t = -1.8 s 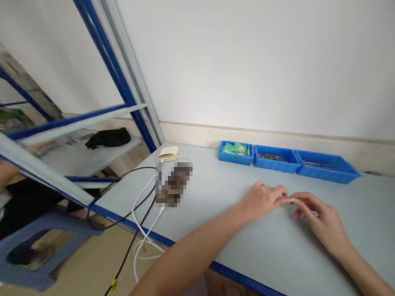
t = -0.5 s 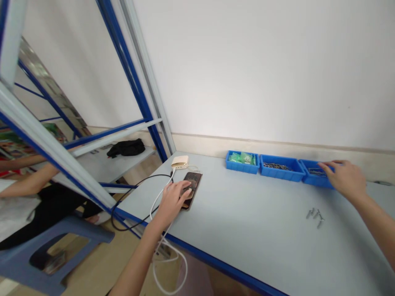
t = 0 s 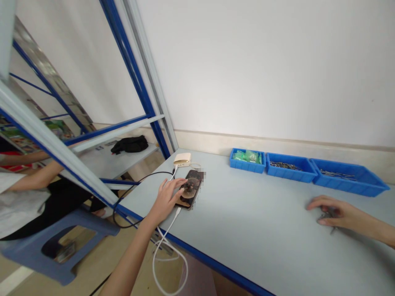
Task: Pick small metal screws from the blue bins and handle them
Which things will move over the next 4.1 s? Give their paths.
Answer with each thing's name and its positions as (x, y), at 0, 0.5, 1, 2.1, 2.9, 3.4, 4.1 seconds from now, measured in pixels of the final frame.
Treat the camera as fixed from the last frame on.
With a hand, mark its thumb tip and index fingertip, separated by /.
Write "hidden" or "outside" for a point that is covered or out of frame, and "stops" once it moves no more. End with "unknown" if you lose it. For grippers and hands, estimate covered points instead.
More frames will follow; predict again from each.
left hand: (183, 190)/(187, 181) (192, 187)/(195, 179) (193, 188)/(196, 180) (294, 191)/(290, 193) (289, 184)/(286, 189) (300, 194)/(296, 194) (295, 193)/(291, 194)
right hand: (317, 217)/(310, 211) (308, 206)/(310, 210) (304, 201)/(305, 204) (303, 192)/(299, 191) (301, 194)/(292, 187) (302, 187)/(299, 193) (300, 199)/(298, 197)

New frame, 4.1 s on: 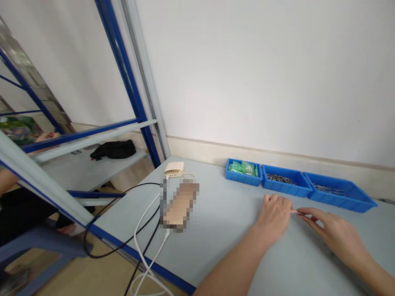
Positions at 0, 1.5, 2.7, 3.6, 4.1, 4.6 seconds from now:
small metal screw: hidden hidden (313, 218) (301, 220) (302, 217) (297, 210)
left hand: (295, 210)/(290, 211) (293, 201)/(285, 219) (294, 204)/(287, 222) (303, 222)/(289, 216) (304, 220)/(294, 217) (300, 211)/(292, 217)
right hand: (301, 217)/(296, 214) (304, 205)/(301, 214) (314, 218)/(313, 218) (308, 221)/(301, 221) (309, 216)/(303, 220) (304, 214)/(299, 214)

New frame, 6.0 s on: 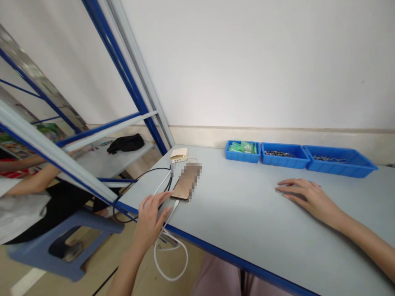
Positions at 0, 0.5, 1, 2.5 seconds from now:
small metal screw: hidden (279, 191) (282, 192) (284, 185)
left hand: (169, 206)/(171, 193) (171, 203)/(172, 189) (245, 192)/(244, 184) (288, 183)/(280, 190)
right hand: (285, 196)/(276, 190) (283, 191)/(274, 180) (285, 190)/(286, 192) (289, 189)/(284, 188)

